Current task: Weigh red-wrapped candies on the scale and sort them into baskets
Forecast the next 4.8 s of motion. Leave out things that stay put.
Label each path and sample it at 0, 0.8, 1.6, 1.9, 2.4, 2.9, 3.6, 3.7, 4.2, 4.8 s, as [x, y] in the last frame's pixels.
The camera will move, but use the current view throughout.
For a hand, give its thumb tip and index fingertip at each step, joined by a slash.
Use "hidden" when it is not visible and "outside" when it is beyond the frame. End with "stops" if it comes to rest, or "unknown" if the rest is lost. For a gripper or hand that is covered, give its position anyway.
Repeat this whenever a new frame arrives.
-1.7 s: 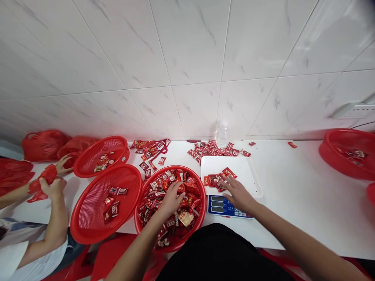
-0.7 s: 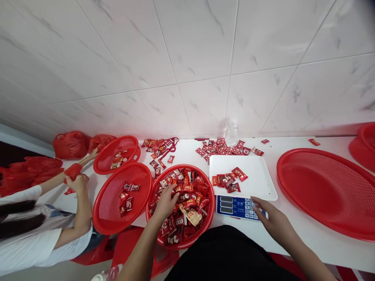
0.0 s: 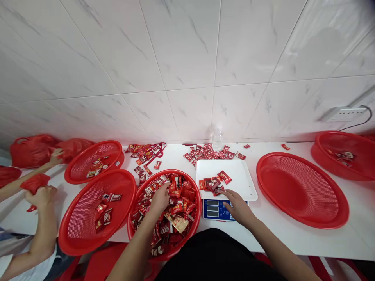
handful of red-wrapped candies: [217, 183] [220, 181] [222, 180] [234, 179] [259, 191] [286, 205] stops
few small red and orange candies: [204, 185] [204, 185] [204, 185] [204, 185] [204, 185] [207, 185] [223, 182] [225, 183] [293, 186] [285, 195]
red candy packet: hidden hidden hidden hidden hidden hidden hidden hidden [181, 199] [215, 212]
left hand: [166, 191]/[171, 183] [177, 197]/[181, 190] [185, 201]/[188, 195] [185, 202]/[188, 197] [187, 201]/[190, 196] [185, 204]/[187, 199] [187, 207]/[190, 201] [186, 207]/[189, 201] [183, 205]/[184, 195] [218, 223]/[220, 204]
right hand: [224, 202]/[221, 192] [202, 194]/[200, 183] [221, 181]/[221, 177] [232, 173]/[232, 173] unknown

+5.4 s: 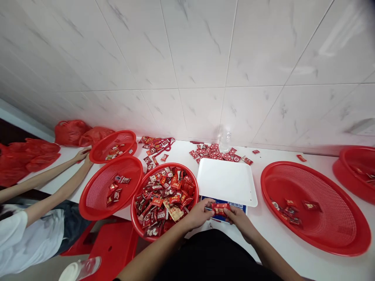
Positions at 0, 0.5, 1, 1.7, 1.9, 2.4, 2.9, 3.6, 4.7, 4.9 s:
red candy packet: [220, 208] [231, 183] stops
left hand: [215, 214]/[216, 204] [180, 191]/[180, 182] [181, 185]/[175, 174] [179, 186]/[175, 178] [179, 186]/[176, 178] [176, 188]/[177, 182] [170, 178]/[172, 174] [178, 182]/[174, 178] [205, 160]/[203, 155] [201, 178]/[202, 171]
right hand: [224, 207]/[221, 212] [229, 202]/[225, 202] [226, 207]/[223, 206] [216, 215]/[215, 213] [216, 215]/[215, 214] [216, 214]/[216, 212] [221, 209]/[219, 208] [221, 211]/[219, 210] [225, 211]/[223, 210] [228, 212]/[226, 211]

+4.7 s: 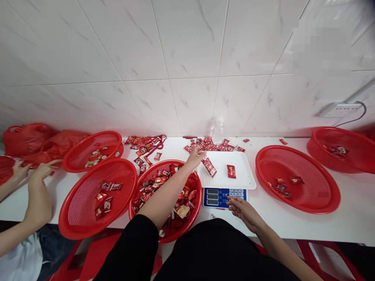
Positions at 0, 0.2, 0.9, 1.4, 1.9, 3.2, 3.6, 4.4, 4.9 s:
strip of red and white candy packets: [209, 166] [214, 165] [217, 163] stops
large red snack packet: hidden hidden [207, 169] [214, 175] [212, 175] [212, 175] [212, 175] [212, 175] [214, 170]
small dark red candy: hidden hidden hidden hidden hidden [184, 169] [188, 167] [212, 161] [225, 173]
left hand: [205, 152]/[202, 147] [203, 170]/[202, 164] [204, 169]/[203, 159] [216, 179]/[218, 169] [180, 180]/[179, 170] [184, 173]/[183, 169] [191, 171]/[187, 172] [215, 162]/[216, 161] [214, 179]/[211, 157]
right hand: [231, 198]/[229, 198] [234, 198]/[231, 198] [228, 195]/[224, 195] [226, 183]/[226, 175] [222, 189]/[220, 183] [218, 184]/[214, 179] [218, 176]/[214, 169] [214, 170]/[212, 163] [224, 177]/[227, 164]

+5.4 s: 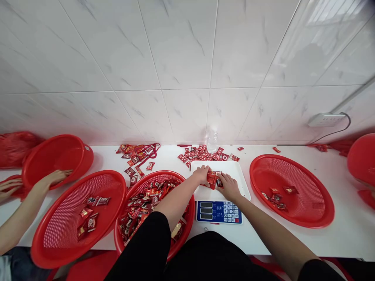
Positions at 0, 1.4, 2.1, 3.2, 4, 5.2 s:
strip of red and white candy packets: [216, 174] [216, 177] [206, 178] [200, 186] [207, 203] [207, 207]
large red snack packet: [212, 179] [217, 189] [220, 195] [220, 202] [215, 181] [217, 183]
left hand: [210, 189]/[210, 170] [222, 188]/[221, 184] [210, 180]/[208, 178] [206, 176]/[203, 175] [214, 182]/[211, 171] [219, 187]/[213, 169]
right hand: [217, 186]/[218, 174] [217, 181]/[215, 180] [221, 185]/[219, 185] [218, 191]/[213, 189] [218, 169]/[215, 170] [214, 176]/[209, 174]

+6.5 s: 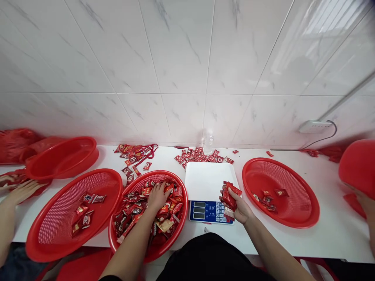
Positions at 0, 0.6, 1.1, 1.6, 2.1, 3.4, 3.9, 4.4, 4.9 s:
strip of red and white candy packets: [229, 212] [263, 202] [265, 187] [269, 190] [246, 195] [281, 212] [302, 208] [286, 203] [272, 195]
large red snack packet: [230, 197] [261, 191] [267, 182] [267, 182] [248, 189] [284, 200] [314, 197] [290, 195] [257, 185]
right hand: [228, 189]/[225, 188] [266, 183]/[261, 182] [269, 175]/[265, 175] [272, 175]/[267, 174] [254, 182]/[251, 183] [284, 192]/[284, 187] [311, 189]/[322, 187] [288, 187]/[291, 188] unknown

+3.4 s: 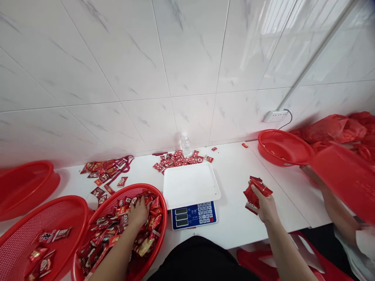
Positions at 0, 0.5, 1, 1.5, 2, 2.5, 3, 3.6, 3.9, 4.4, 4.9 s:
strip of red and white candy packets: [252, 208] [268, 200] [258, 196] [246, 191] [234, 187] stops
large red snack packet: [255, 194] [278, 186] [262, 187] [234, 183] stops
small orange-red candy: hidden hidden hidden hidden hidden [123, 204] [180, 192] stops
left hand: [148, 203]/[142, 196] [149, 203]/[143, 197] [149, 201]/[143, 196] [150, 203]/[143, 197] [140, 207]/[140, 206] [129, 202]/[131, 198] [151, 193]/[150, 189] [144, 211]/[142, 202] [144, 213]/[144, 201] [145, 208]/[145, 204] unknown
right hand: [253, 187]/[254, 182] [273, 181]/[282, 177] [259, 180]/[262, 180] unknown

